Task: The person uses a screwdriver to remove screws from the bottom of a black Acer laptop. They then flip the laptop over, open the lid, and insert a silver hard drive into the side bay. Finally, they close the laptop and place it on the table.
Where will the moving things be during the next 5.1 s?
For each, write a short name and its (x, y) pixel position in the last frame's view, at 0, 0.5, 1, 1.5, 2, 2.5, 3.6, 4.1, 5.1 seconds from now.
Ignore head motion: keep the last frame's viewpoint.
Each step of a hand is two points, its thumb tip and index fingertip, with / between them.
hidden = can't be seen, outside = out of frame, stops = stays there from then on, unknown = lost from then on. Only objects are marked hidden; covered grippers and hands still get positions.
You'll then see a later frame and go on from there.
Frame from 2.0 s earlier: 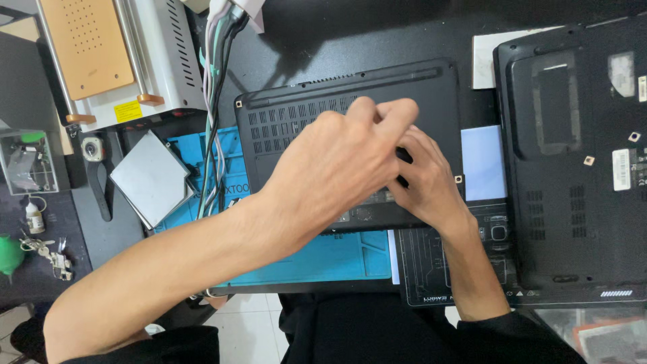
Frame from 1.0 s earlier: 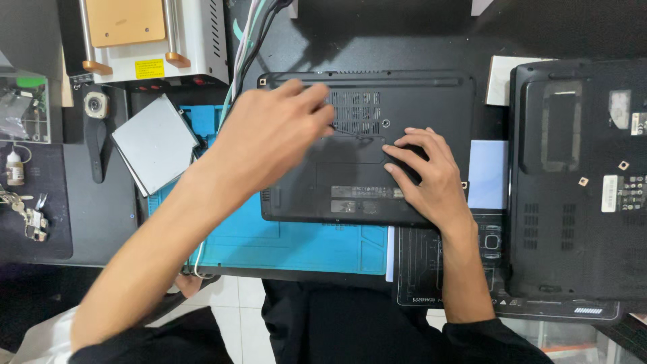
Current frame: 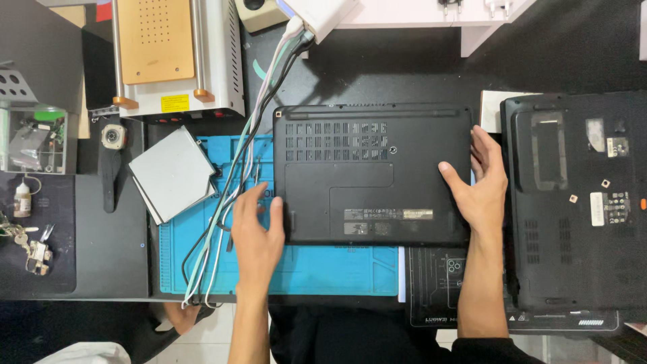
black Acer laptop: (374, 175) (371, 178) (385, 200) (412, 208) (397, 182) (383, 182) (378, 187) (380, 183) (378, 177)
left hand: (277, 202)/(263, 186) (297, 193)/(264, 171) (280, 217)/(253, 192) (288, 232)/(273, 223) (292, 216)/(286, 210) (297, 226)/(284, 201) (306, 183)/(277, 161) (301, 169)/(279, 154) (261, 155)/(271, 168)
right hand: (442, 166)/(477, 128) (456, 172)/(484, 135) (503, 187)/(517, 156) (582, 224)/(584, 201) (536, 208)/(517, 195) (488, 215)/(498, 171) (464, 176)/(482, 166) (458, 172)/(481, 146) (476, 164)/(485, 152)

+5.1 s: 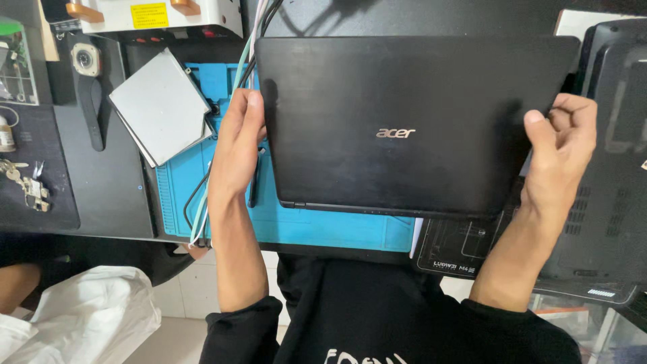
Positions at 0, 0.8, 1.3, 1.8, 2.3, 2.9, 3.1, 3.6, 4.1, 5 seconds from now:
black Acer laptop: (402, 129) (407, 138) (419, 150) (405, 151) (401, 145) (407, 158) (406, 169) (348, 178) (425, 159) (382, 182)
left hand: (254, 94)/(269, 110) (219, 132)/(266, 76) (260, 145)/(276, 97) (285, 117)/(272, 107) (298, 121)/(278, 98) (287, 165)/(278, 148) (269, 162)/(263, 142) (277, 97)/(269, 59) (267, 161)/(216, 106) (266, 176)/(269, 147)
right hand: (531, 120)/(547, 104) (641, 133)/(600, 106) (585, 160)/(607, 109) (528, 121)/(561, 85) (509, 123)/(549, 83) (549, 116)/(546, 96) (589, 152)/(576, 120) (433, 214)/(424, 178) (481, 196)/(485, 166) (498, 210)/(499, 175)

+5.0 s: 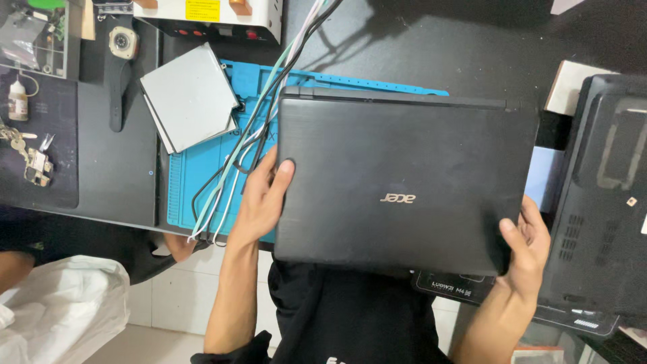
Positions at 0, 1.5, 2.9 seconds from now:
black Acer laptop: (402, 182) (417, 161) (412, 158)
left hand: (290, 163)/(294, 138) (373, 241)/(395, 204) (379, 266)/(383, 251)
right hand: (507, 223)/(508, 191) (490, 202)/(522, 179) (389, 263)/(389, 257)

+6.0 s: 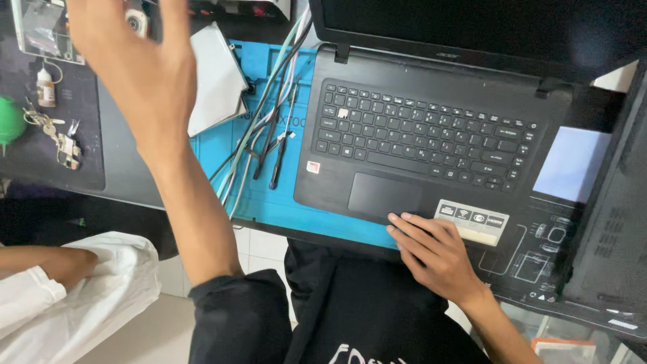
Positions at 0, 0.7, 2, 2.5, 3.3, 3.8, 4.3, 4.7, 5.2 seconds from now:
black Acer laptop: (425, 136) (425, 136) (431, 139) (437, 146) (437, 139) stops
plain silver laptop drive: (207, 77) (194, 76) (308, 155) (316, 163) (249, 161) (264, 151) (258, 125) (271, 129) (284, 124)
left hand: (178, 9)/outside (222, 95)/(154, 91) (261, 141)/(277, 127) (273, 153)/(288, 137) (246, 149)/(265, 160) (220, 155)/(227, 135) (214, 132)/(223, 122) (228, 121)/(239, 123) (243, 113)/(243, 103)
right hand: (401, 245)/(391, 229) (400, 242)/(391, 231) (485, 204)/(537, 173) (516, 197)/(554, 165) (517, 192)/(536, 169) (516, 191)/(534, 171) (518, 191)/(535, 171) (516, 191)/(533, 169) (519, 193)/(537, 166)

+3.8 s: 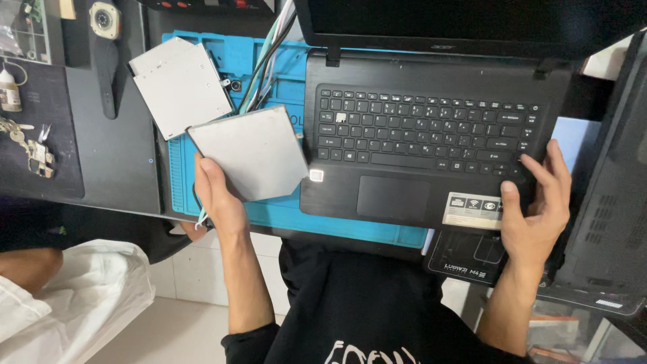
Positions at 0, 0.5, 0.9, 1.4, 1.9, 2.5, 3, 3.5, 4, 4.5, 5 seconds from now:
plain silver laptop drive: (250, 153) (242, 126) (256, 129) (269, 124) (271, 128) (273, 121) (287, 124) (286, 123) (286, 124) (287, 122) (297, 124)
left hand: (203, 159)/(210, 137) (196, 136)/(205, 124) (210, 123)/(222, 124) (226, 114)/(224, 103) (257, 126)/(224, 107) (241, 114)/(229, 105) (266, 119)/(259, 104) (262, 122)/(252, 104) (267, 128)/(257, 109) (261, 118)/(252, 96) (262, 132)/(258, 112)

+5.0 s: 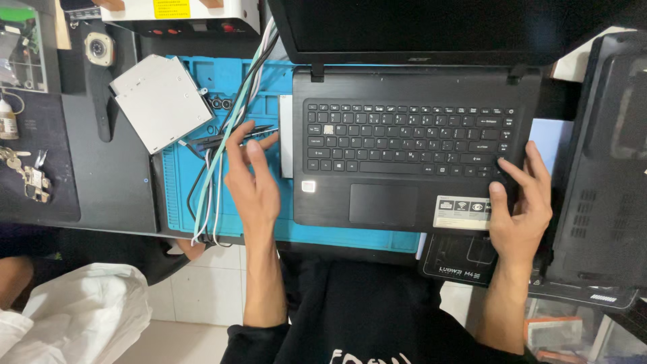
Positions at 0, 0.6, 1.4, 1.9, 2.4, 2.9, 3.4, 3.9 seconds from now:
left hand: (253, 144)/(248, 125) (273, 146)/(262, 125) (283, 149)/(265, 128) (276, 149)/(263, 131) (283, 154)/(269, 133) (284, 154)/(274, 138) (286, 152)/(278, 139) (280, 140)/(271, 125)

